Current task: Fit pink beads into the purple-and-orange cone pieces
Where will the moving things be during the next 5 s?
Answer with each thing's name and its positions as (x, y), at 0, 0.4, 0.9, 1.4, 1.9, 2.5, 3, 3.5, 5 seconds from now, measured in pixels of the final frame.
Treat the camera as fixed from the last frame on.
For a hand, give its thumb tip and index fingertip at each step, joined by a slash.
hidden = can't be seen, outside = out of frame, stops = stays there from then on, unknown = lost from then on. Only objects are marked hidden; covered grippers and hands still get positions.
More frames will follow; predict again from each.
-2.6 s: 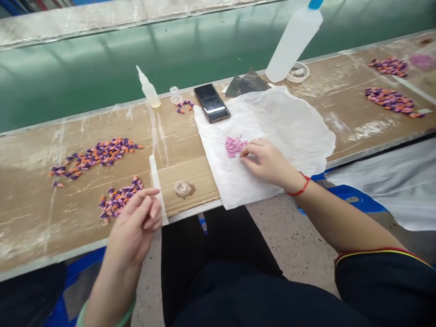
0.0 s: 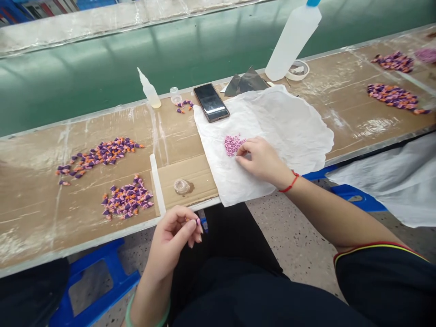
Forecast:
purple-and-orange cone piece: (198, 221) (204, 219) (219, 205) (217, 209) (215, 214) hidden hidden (172, 217) (158, 225)
tiny pink bead: hidden hidden hidden (219, 204) (215, 203) (211, 202) (211, 212) hidden (165, 222)
left hand: (198, 220)/(197, 223) (205, 213)/(206, 219) (221, 199)/(223, 208) (217, 204)/(215, 213) (224, 204)/(215, 214) (203, 207)/(208, 221) (201, 209)/(208, 219) (180, 218)/(177, 217) (163, 231)/(158, 226)
right hand: (238, 157)/(240, 160) (237, 159)/(238, 163) (226, 192)/(231, 204) (219, 201)/(224, 208) (221, 203)/(223, 214) (215, 196)/(217, 205) (217, 209)/(221, 217) (185, 181)/(194, 186) (166, 219)/(177, 224)

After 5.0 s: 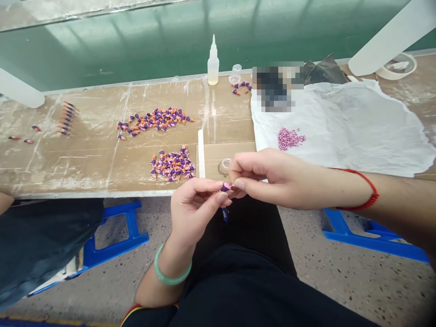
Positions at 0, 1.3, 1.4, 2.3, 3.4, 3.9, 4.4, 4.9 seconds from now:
purple-and-orange cone piece: (225, 187) (228, 187) (227, 186) (156, 126) hidden hidden hidden hidden
purple-and-orange cone piece: hidden hidden hidden hidden (297, 211) (287, 209) (321, 202) (313, 222)
left hand: (229, 194)/(223, 188) (236, 192)/(227, 188) (235, 189)/(226, 187) (158, 130)/(161, 127) (281, 209)/(297, 214) (277, 206)/(295, 214) (319, 217)/(308, 213) unknown
right hand: (233, 184)/(244, 191) (238, 186)/(251, 196) (236, 184)/(250, 195) (284, 143)/(277, 153) (306, 239)/(298, 224) (282, 225)/(290, 225) (325, 208)/(302, 210) (337, 242)/(328, 210)

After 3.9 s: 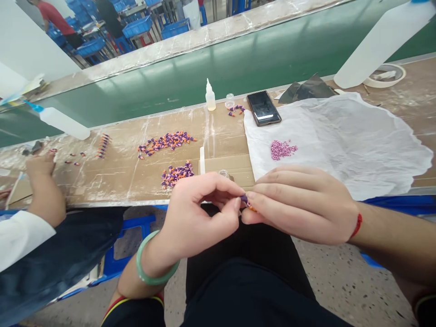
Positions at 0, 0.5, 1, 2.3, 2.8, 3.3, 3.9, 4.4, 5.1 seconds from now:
purple-and-orange cone piece: (245, 202) (256, 192) (245, 203) (248, 214) (246, 210) (250, 219) (238, 216) (248, 217) (243, 216)
left hand: (239, 200)/(248, 204) (255, 202)/(251, 201) (250, 207)/(248, 211) (253, 227)/(245, 228) (259, 228)/(241, 227) (265, 235)/(250, 233) (244, 222)/(253, 217) (248, 220)/(256, 217) (242, 218)/(250, 216)
right hand: (241, 213)/(250, 214) (250, 193)/(250, 200) (249, 211)/(242, 192) unknown

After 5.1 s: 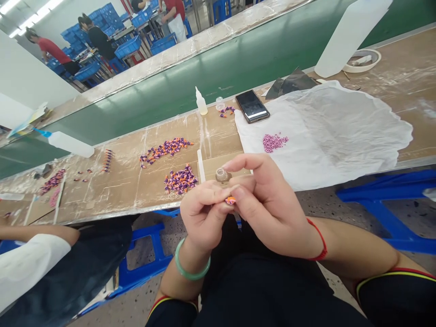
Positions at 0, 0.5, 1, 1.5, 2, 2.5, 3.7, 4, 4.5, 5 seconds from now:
purple-and-orange cone piece: (230, 201) (224, 207) (233, 189) (234, 191) (244, 203) (238, 195) (242, 201) (245, 203) (242, 206) (236, 201)
left hand: (231, 203)/(237, 200) (225, 207)/(236, 205) (236, 197)/(233, 200) (245, 198)/(232, 201) (252, 211)/(242, 213) (243, 197)/(240, 199) (255, 203)/(242, 204) (255, 207)/(244, 209) (248, 208)/(243, 212) (239, 198)/(235, 204)
right hand: (229, 192)/(224, 177) (239, 204)/(228, 187) (233, 191)/(226, 176) (235, 187)/(228, 176) (250, 210)/(240, 189) (245, 202)/(237, 173) (255, 188)/(246, 177) (257, 185)/(248, 177) (264, 180)/(255, 174) (277, 155)/(274, 157)

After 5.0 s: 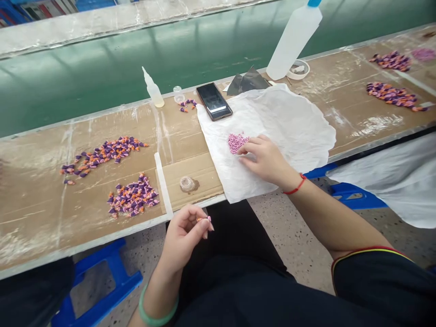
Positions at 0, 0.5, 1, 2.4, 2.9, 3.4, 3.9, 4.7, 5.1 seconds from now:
purple-and-orange cone piece: (206, 219) (203, 216) (200, 214) (222, 211) (220, 217) (201, 216) (184, 215) (177, 208) (166, 213)
tiny pink bead: hidden hidden hidden (224, 206) (220, 208) (215, 210) (200, 200) (183, 204) (175, 206)
left hand: (210, 217)/(205, 222) (206, 213)/(202, 219) (204, 211)/(201, 217) (224, 207)/(221, 215) (230, 203)/(220, 216) (207, 208)/(216, 222) (184, 210)/(188, 215) (183, 208)/(179, 209) (171, 218)/(165, 215)
right hand: (242, 157)/(239, 159) (238, 157)/(237, 161) (235, 158)/(235, 163) (226, 201)/(232, 212) (226, 212)/(227, 219) (221, 207)/(223, 216) (204, 194)/(209, 204) (190, 180)/(196, 182) (174, 209)/(184, 210)

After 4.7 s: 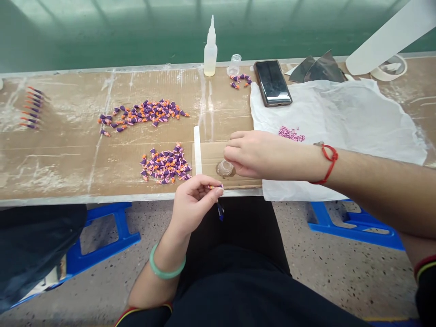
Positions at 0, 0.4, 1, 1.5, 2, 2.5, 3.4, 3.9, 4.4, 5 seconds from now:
purple-and-orange cone piece: (219, 187) (223, 189) (234, 201) (241, 203) (248, 201) (242, 195) (152, 121) hidden hidden hidden
tiny pink bead: (242, 185) (233, 184) (240, 198) (247, 203) hidden hidden hidden hidden hidden hidden
left hand: (226, 190)/(221, 189) (230, 197)/(220, 191) (239, 211)/(232, 208) (246, 213)/(236, 208) (252, 211)/(246, 207) (248, 202)/(240, 194) (150, 128)/(154, 124) (171, 139)/(169, 137) (226, 185)/(219, 186) (247, 200)/(241, 204)
right hand: (232, 163)/(238, 166) (233, 187)/(243, 192) (242, 199)/(250, 208) (255, 198)/(265, 213) (262, 196)/(276, 218) (275, 178)/(263, 183) (305, 156)/(289, 164) (344, 138)/(334, 142) (293, 150)/(289, 155) (286, 150)/(285, 155)

